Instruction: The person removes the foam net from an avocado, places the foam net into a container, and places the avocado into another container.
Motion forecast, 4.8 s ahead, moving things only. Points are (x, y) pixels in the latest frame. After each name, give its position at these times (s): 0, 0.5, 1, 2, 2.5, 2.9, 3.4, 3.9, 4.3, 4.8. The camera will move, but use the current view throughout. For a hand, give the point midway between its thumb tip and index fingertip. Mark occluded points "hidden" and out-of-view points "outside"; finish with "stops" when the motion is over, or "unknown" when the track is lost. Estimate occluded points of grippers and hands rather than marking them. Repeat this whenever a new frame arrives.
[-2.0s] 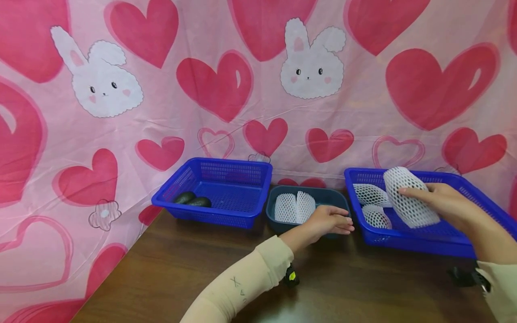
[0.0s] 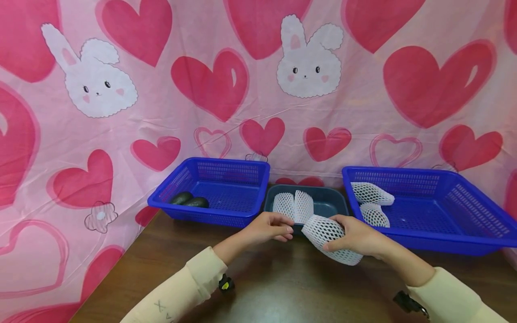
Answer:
white foam net sleeve: (330, 240) (313, 244) (304, 248) (300, 252) (301, 252) (306, 254) stops
dark green avocado: (331, 239) (313, 243) (305, 248) (302, 252) (303, 252) (305, 253) stops
left hand: (293, 230) (285, 231) (281, 235) (282, 248) (288, 244) (292, 245) (292, 247) (295, 247) (296, 249) (299, 255)
right hand: (325, 237) (312, 245) (304, 251) (300, 256) (300, 254) (305, 252) (313, 256) (311, 259) stops

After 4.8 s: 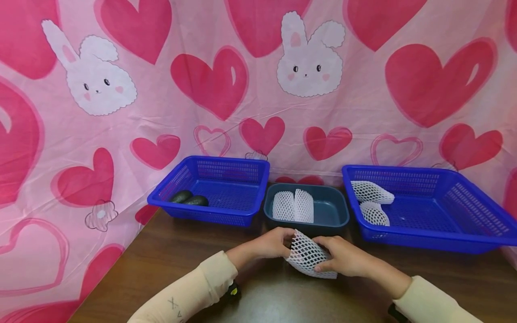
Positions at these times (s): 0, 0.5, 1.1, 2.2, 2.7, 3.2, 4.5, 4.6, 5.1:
white foam net sleeve: (309, 255) (311, 255) (314, 256) (330, 239) (331, 211) (323, 196) (318, 201) stops
dark green avocado: (307, 253) (306, 252) (298, 247) (284, 236) stops
left hand: (299, 253) (298, 254) (298, 249) (280, 234) stops
right hand: (311, 259) (311, 259) (316, 260) (345, 242) (343, 217) (334, 200) (330, 212) stops

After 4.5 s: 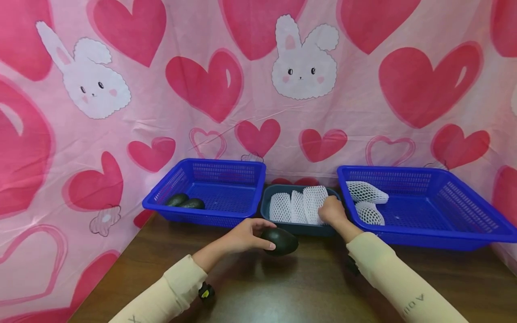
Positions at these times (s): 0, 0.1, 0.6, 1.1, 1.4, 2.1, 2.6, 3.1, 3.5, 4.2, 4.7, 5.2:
dark green avocado: (279, 241) (279, 241) (279, 242) (278, 240) (277, 239) (265, 216) (247, 194) (231, 181) (222, 179) (216, 184) (214, 189) (214, 193)
left hand: (275, 239) (275, 239) (275, 239) (274, 238) (273, 236) (260, 215) (243, 193) (226, 180) (219, 178) (215, 184) (212, 190) (213, 193)
right hand: (327, 213) (327, 212) (327, 213) (327, 210) (327, 208) (309, 192) (278, 198) (264, 206) (257, 209) (252, 210) stops

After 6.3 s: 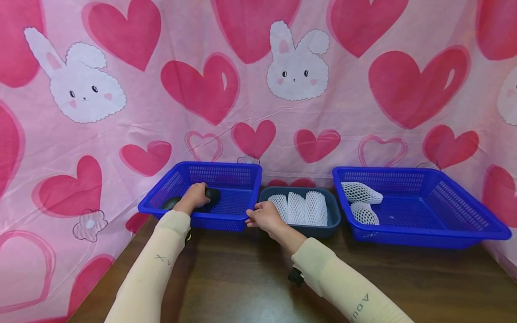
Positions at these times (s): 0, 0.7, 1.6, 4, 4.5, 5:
dark green avocado: (210, 196) (208, 194) (208, 190) (196, 186) stops
left hand: (206, 196) (205, 194) (210, 190) (338, 219) (351, 220) (358, 222)
right hand: (248, 211) (251, 210) (279, 200) (380, 200) unknown

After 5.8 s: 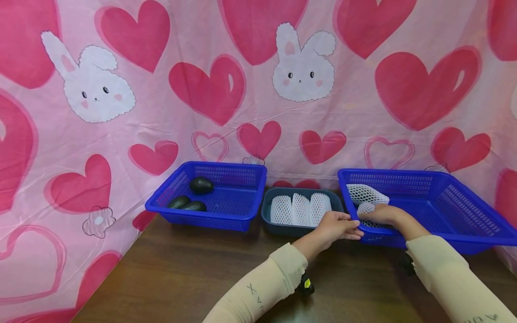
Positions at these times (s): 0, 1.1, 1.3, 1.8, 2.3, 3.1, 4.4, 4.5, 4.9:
white foam net sleeve: (368, 213) (377, 208) (380, 203) (385, 193) (382, 191) (367, 204) (319, 238) (315, 241) (307, 250)
dark green avocado: (368, 216) (378, 210) (381, 206) (386, 194) (385, 192) (372, 204) (323, 240) (319, 242) (311, 251)
left hand: (363, 226) (362, 224) (361, 223) (360, 222) (358, 223) (338, 224) (289, 235) (287, 235) (281, 242)
right hand: (370, 216) (380, 208) (384, 206) (387, 194) (385, 190) (369, 202) (324, 242) (321, 245) (312, 254)

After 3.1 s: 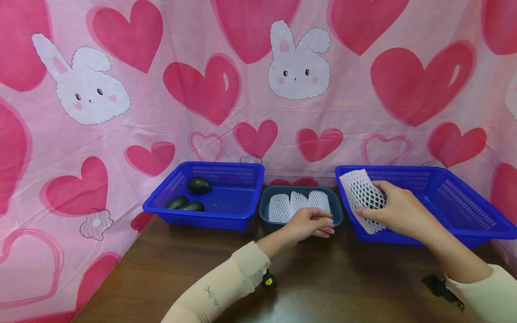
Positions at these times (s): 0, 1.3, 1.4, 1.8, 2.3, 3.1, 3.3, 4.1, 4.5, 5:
white foam net sleeve: (364, 201) (316, 236) (312, 239) (304, 248) (297, 252) (297, 254) (297, 254) (298, 254) (302, 255) (305, 255)
dark green avocado: (368, 201) (320, 238) (317, 240) (308, 249) (302, 253) stops
left hand: (335, 221) (287, 233) (284, 234) (279, 240) (276, 246) (281, 246) (284, 248) (288, 256) stops
right hand: (366, 199) (321, 239) (319, 242) (310, 252) (304, 258) (303, 259) (303, 259) (303, 259) (309, 259) (312, 259)

